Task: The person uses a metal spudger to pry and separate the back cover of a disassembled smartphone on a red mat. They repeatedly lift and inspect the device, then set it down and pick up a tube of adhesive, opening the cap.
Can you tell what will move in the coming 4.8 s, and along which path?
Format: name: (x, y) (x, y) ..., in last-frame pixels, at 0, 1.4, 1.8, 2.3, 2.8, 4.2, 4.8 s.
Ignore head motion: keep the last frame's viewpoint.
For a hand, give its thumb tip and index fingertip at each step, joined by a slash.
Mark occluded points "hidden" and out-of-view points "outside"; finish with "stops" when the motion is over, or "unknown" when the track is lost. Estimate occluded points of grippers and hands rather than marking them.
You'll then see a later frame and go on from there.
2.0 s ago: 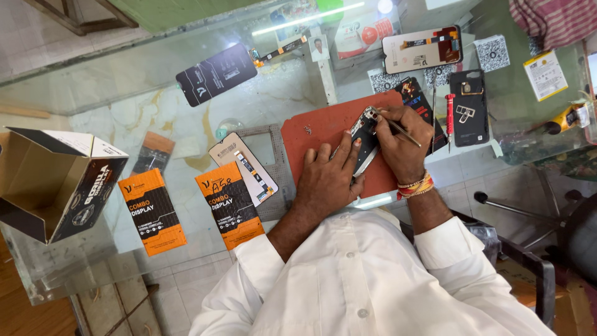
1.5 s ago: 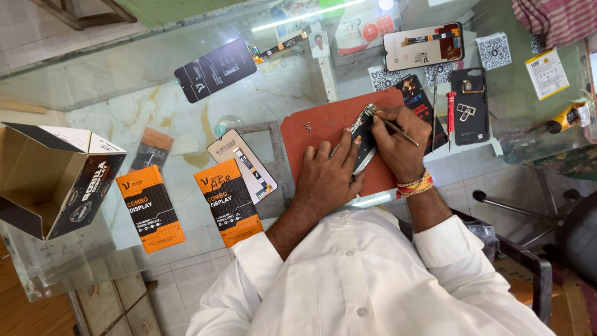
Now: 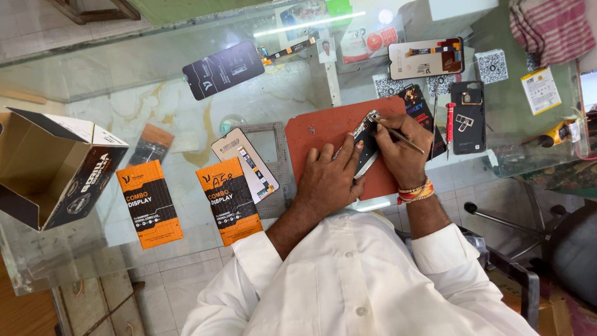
metal tweezers-style pry tool: (404, 139) (399, 145) (402, 144) (402, 143) (401, 144) (400, 148) (376, 127)
right hand: (380, 126)/(382, 122) (375, 128)/(378, 126) (377, 128)/(381, 126) (377, 127)/(380, 124) (375, 129)/(378, 127) (375, 134)/(378, 132) (370, 125)/(368, 119)

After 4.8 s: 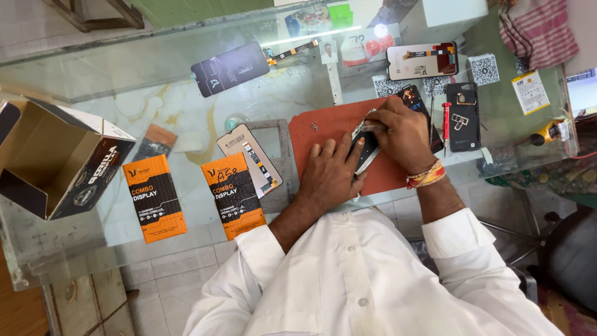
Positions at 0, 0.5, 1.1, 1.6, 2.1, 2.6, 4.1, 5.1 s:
metal tweezers-style pry tool: (376, 124) (363, 120) (420, 82) (401, 142) (392, 140) (391, 142) (397, 152) (398, 147)
right hand: (370, 122)/(368, 117) (369, 117)/(375, 112) (410, 89)/(398, 100) (377, 132)/(381, 127) (369, 134)/(371, 131) (368, 133)/(373, 130) (372, 140)/(376, 137) (376, 133)/(380, 131)

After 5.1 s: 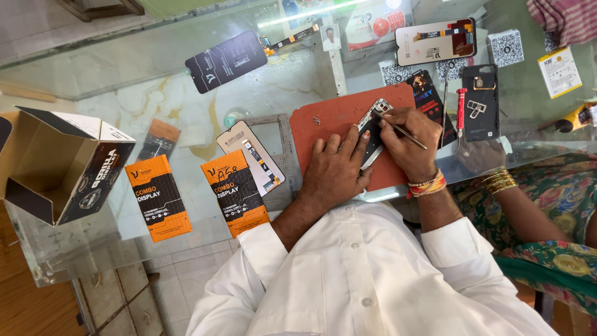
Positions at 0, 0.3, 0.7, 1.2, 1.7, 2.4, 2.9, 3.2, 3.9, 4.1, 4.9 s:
metal tweezers-style pry tool: (408, 135) (411, 131) (407, 131) (404, 137) (395, 153) (404, 141) (394, 150) (401, 141) (387, 156) (413, 129) (396, 99)
left hand: (368, 169)/(365, 133) (368, 169)/(365, 133) (368, 168)/(364, 132) (368, 167)/(364, 133) (369, 168)/(364, 133) (369, 170)/(366, 138) (369, 169)/(366, 139) (370, 170)/(366, 140) (371, 170)/(363, 145) (369, 171)/(365, 141) (359, 166)/(354, 140)
right hand: (384, 121)/(388, 119) (386, 118)/(390, 116) (385, 116)/(390, 120) (384, 120)/(388, 121) (380, 129)/(383, 125) (380, 130)/(382, 129) (375, 131)/(380, 133) (374, 131)/(378, 130) (370, 141)/(373, 140) (387, 120)/(392, 117) (377, 128)/(380, 109)

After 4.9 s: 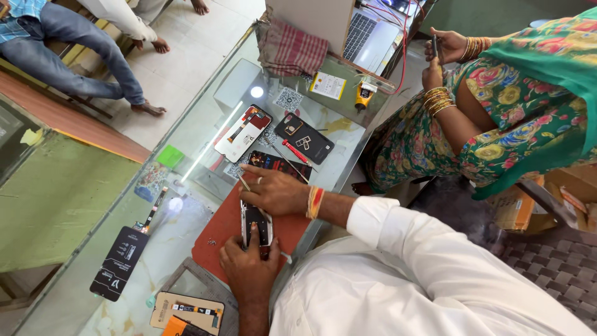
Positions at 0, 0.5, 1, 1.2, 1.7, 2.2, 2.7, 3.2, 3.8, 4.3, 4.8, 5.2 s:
disassembled smartphone frame: (257, 226) (255, 222) (264, 223) (264, 223) (264, 223) (264, 223) (267, 223) (283, 222) (274, 231) (253, 232) (256, 240) (281, 314)
metal tweezers-style pry tool: (245, 184) (258, 190) (323, 215) (340, 211) (347, 219) (323, 246) (324, 253) (309, 179) (291, 198) (313, 231) (299, 228) (323, 194)
left hand: (275, 241)/(253, 227) (271, 246)/(248, 232) (284, 233)/(288, 233) (306, 236)/(311, 236) (300, 242)/(311, 252) (285, 270)/(280, 272) (281, 242)/(247, 233) (266, 261)/(277, 235) (267, 234)/(263, 227) (249, 230)/(246, 228) (256, 236)/(254, 232) (276, 296)/(270, 287)
right hand: (253, 210)/(241, 199) (273, 209)/(263, 203) (334, 225)/(318, 233) (348, 222)/(335, 221) (350, 230)/(344, 223) (326, 253)/(318, 246) (316, 263)/(324, 255) (299, 198)/(290, 191) (280, 209)/(277, 212) (304, 238)/(312, 234) (293, 234)/(302, 232) (312, 199)/(317, 198)

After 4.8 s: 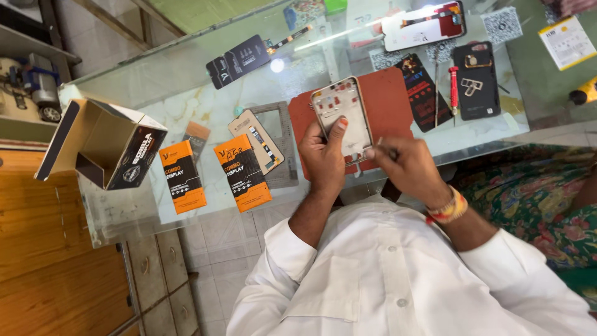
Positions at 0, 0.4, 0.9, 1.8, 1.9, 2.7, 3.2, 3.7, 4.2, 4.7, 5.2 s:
disassembled smartphone frame: (343, 122) (336, 185) (367, 170) (310, 150) (306, 144) (210, 171) (331, 158) (367, 153) (360, 155) (365, 155) (366, 156)
metal tweezers-style pry tool: (382, 149) (439, 139) (446, 140) (368, 218) (337, 212) (535, 99) (528, 79) (521, 58) stops
left hand: (342, 122)/(342, 118) (332, 174)/(333, 163) (368, 171)/(363, 158) (303, 130)/(339, 107) (288, 126)/(340, 105) (193, 179)/(214, 139) (304, 136)/(347, 137) (341, 124)/(383, 123) (341, 128)/(382, 137) (348, 125)/(383, 114) (350, 128)/(383, 114)
right hand: (370, 151)/(379, 156) (419, 136)/(423, 139) (439, 152)/(429, 151) (354, 190)/(340, 176) (330, 186)/(319, 168) (533, 112)/(536, 112) (534, 52)/(534, 51) (375, 127)/(373, 95) (361, 109)/(359, 103) (359, 130)/(375, 134) (363, 133)/(383, 137)

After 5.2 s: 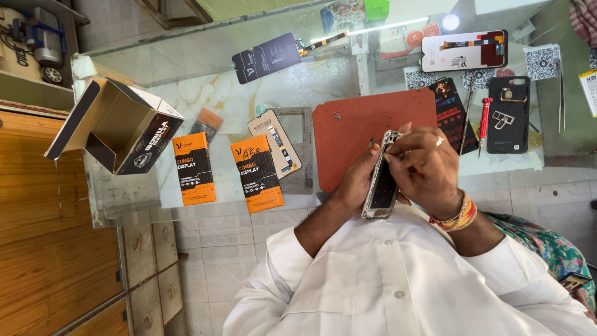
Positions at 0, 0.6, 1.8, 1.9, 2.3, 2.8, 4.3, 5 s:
disassembled smartphone frame: (384, 175) (389, 175) (394, 179) (395, 180) (390, 181) (382, 161) (255, 127) (264, 130)
left hand: (370, 143)/(405, 131) (382, 140)/(413, 126) (368, 145)/(414, 146) (370, 149)/(409, 155) (373, 160)/(374, 155) (359, 158)/(360, 153) (249, 134)/(250, 125) (288, 158)/(282, 160)
right hand: (386, 152)/(408, 161) (395, 151)/(412, 164) (412, 152)/(427, 130) (418, 149)/(432, 126) (408, 157)/(409, 142) (390, 179)/(395, 166) outside/(585, 184) outside

